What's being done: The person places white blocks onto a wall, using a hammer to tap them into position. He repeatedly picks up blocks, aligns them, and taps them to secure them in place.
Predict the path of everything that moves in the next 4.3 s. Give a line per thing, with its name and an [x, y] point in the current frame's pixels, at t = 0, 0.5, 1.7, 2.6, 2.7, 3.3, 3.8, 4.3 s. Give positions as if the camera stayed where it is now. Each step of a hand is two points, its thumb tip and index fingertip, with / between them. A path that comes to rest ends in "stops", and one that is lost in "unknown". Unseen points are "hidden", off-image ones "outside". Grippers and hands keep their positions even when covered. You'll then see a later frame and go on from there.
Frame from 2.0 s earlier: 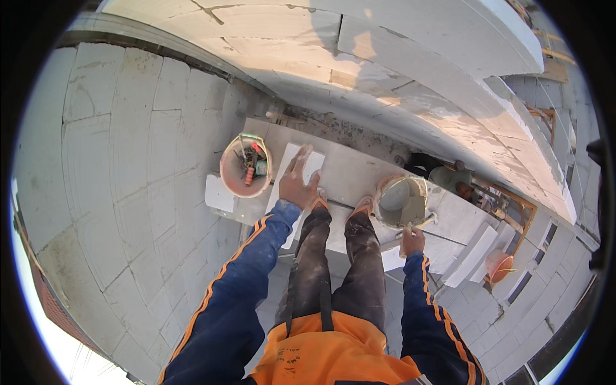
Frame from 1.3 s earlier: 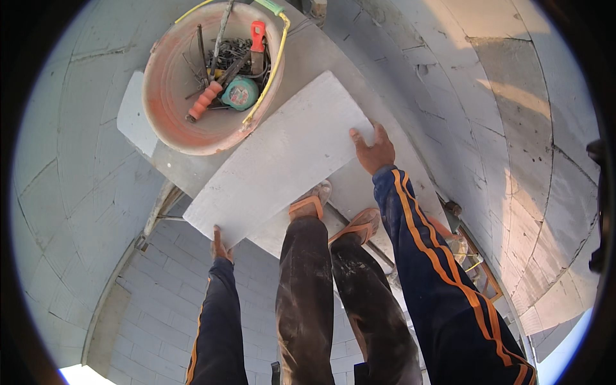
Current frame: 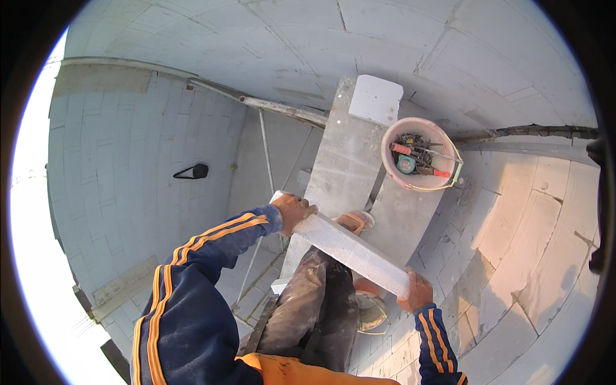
long white block: [345, 248] outside hidden outside stops
left hand: [286, 233]/[308, 214] [311, 290]/[365, 260] unknown
right hand: [400, 296]/[409, 268] outside/[378, 379] unknown

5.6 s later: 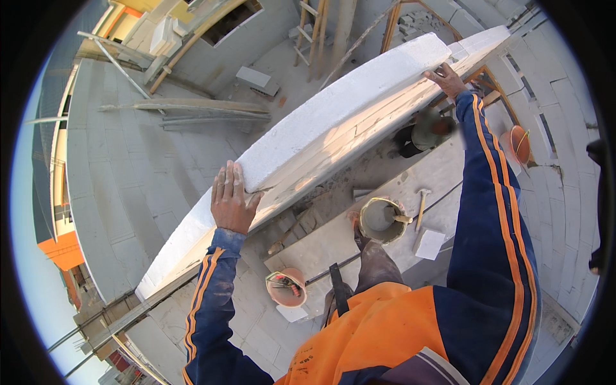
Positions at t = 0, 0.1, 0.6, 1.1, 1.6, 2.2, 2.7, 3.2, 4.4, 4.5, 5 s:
claw hammer with wooden handle: [422, 207] [422, 207] [422, 207] [422, 207] [422, 207] [422, 207] [422, 207] [418, 205] [273, 59] [269, 81] [276, 114]
left hand: [257, 193]/[237, 164] [256, 193]/[235, 164] [248, 191]/[228, 164] [251, 179]/[223, 147] [299, 138]/[276, 123] [300, 137]/[275, 119] [331, 117]/[297, 84] [311, 122]/[260, 99] [282, 170]/[253, 171] [284, 170]/[256, 170] [287, 170]/[263, 165]
right hand: [424, 73]/[432, 63] [422, 74]/[432, 65] [417, 123]/[439, 121] [340, 262]/[363, 261] [364, 278]/[382, 264] [387, 267]/[401, 256] [413, 240]/[415, 236] [412, 214]/[420, 212] [285, 60]/[273, 51] [276, 81]/[269, 77] [281, 107]/[279, 111]

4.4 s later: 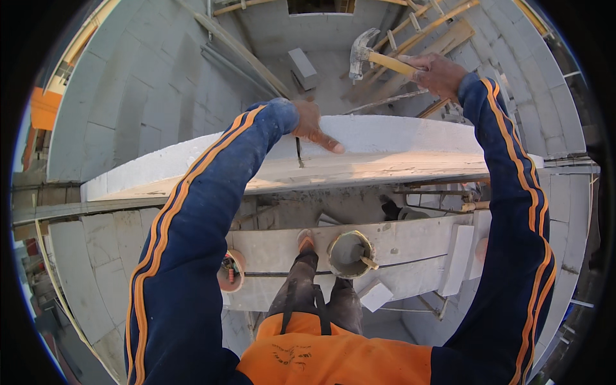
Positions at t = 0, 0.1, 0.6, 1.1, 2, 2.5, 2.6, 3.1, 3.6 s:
claw hammer with wooden handle: [387, 62] [363, 75] [347, 105] [452, 123] [494, 179] [508, 198] [524, 185] [486, 164] [490, 211]
left hand: [336, 157]/[299, 139] [341, 158]/[303, 140] [346, 159]/[312, 140] [344, 155]/[335, 93] [397, 151]/[425, 130] [404, 150]/[425, 131] [403, 150]/[426, 131] [408, 152]/[434, 132] [396, 153]/[424, 125]
right hand: [408, 72]/[398, 57] [380, 80]/[370, 72] [365, 103]/[355, 105] [462, 162]/[463, 154] [494, 186]/[493, 176] [507, 215]/[515, 197] [520, 209]/[530, 191] [491, 189]/[491, 171] [491, 223]/[491, 212]

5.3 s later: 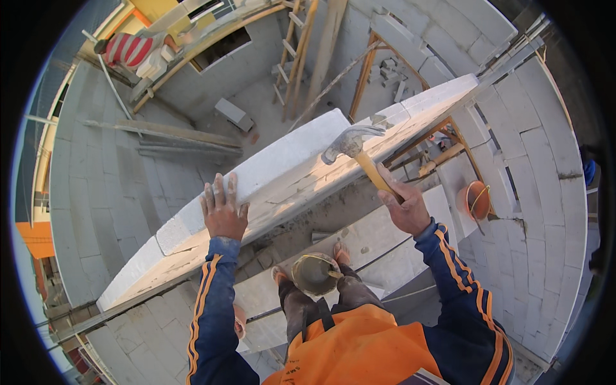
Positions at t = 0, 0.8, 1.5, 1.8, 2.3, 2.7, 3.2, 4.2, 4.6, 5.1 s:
claw hammer with wooden handle: [371, 170] [379, 154] [235, 260] [157, 258] [162, 260] [175, 254] [291, 264] [393, 177] [320, 201] [281, 199]
left hand: [246, 204]/[233, 174] [255, 203]/[235, 173] [177, 235]/[177, 222] [180, 234]/[180, 228] [182, 234]/[180, 232] [182, 232]/[179, 232] [207, 242]/[193, 208] [236, 226]/[222, 192] [261, 192]/[257, 171] [268, 190]/[265, 167]
right hand: [382, 188]/[377, 163] [387, 163]/[384, 147] [282, 269]/[278, 243] [213, 255]/[197, 238] [213, 259]/[205, 249] [225, 258]/[217, 244] [313, 272]/[324, 251] [391, 184]/[400, 168] [332, 212]/[344, 184] [309, 216]/[321, 186]

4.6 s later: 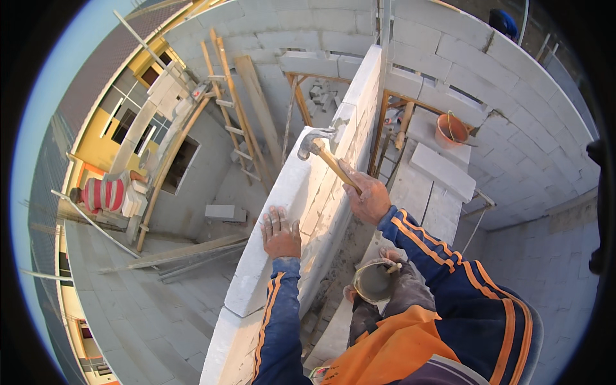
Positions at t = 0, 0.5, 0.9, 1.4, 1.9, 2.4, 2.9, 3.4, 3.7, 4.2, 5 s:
claw hammer with wooden handle: [335, 167] [310, 189] [369, 264] [409, 313] [427, 339] [413, 343] [412, 323] [405, 337] stops
left hand: [292, 222]/[280, 208] [297, 218]/[284, 203] [295, 214]/[284, 201] [312, 183]/[295, 168] [300, 178]/[287, 166] [289, 170]/[264, 168] unknown
right hand: [350, 187]/[344, 162] [338, 203]/[331, 176] [383, 274]/[385, 257] [415, 319]/[415, 314] [425, 349]/[427, 345] [402, 355]/[404, 350] [398, 331]/[399, 328] [401, 340]/[400, 342] [490, 343]/[480, 348] [414, 348]/[411, 343] [425, 350]/[432, 346]

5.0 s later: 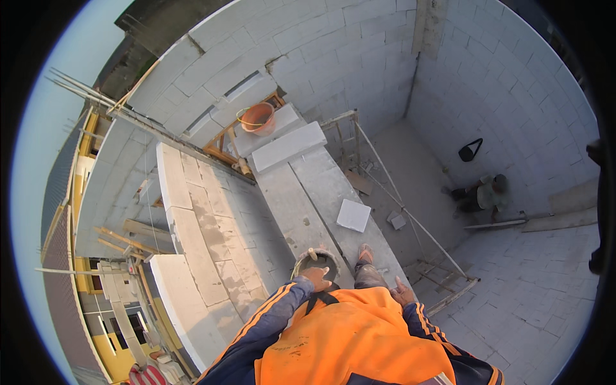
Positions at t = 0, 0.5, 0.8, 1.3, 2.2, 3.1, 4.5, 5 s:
yellow drink bottle with green cap: hidden hidden hidden hidden hidden hidden [239, 108] [219, 142]
left hand: [330, 285]/[326, 268] [306, 279]/[303, 273] [297, 255]/[298, 267] [271, 220]/[275, 231] [245, 194]/[242, 201] [330, 136]/[337, 141] [244, 103]/[242, 106] [229, 143]/[226, 138]
right hand: [387, 290]/[397, 277] [390, 253]/[391, 249] [380, 244]/[380, 240] [341, 224]/[358, 214] [308, 199]/[322, 184] [384, 153]/[389, 160] [270, 122]/[269, 117] [294, 156]/[298, 149]

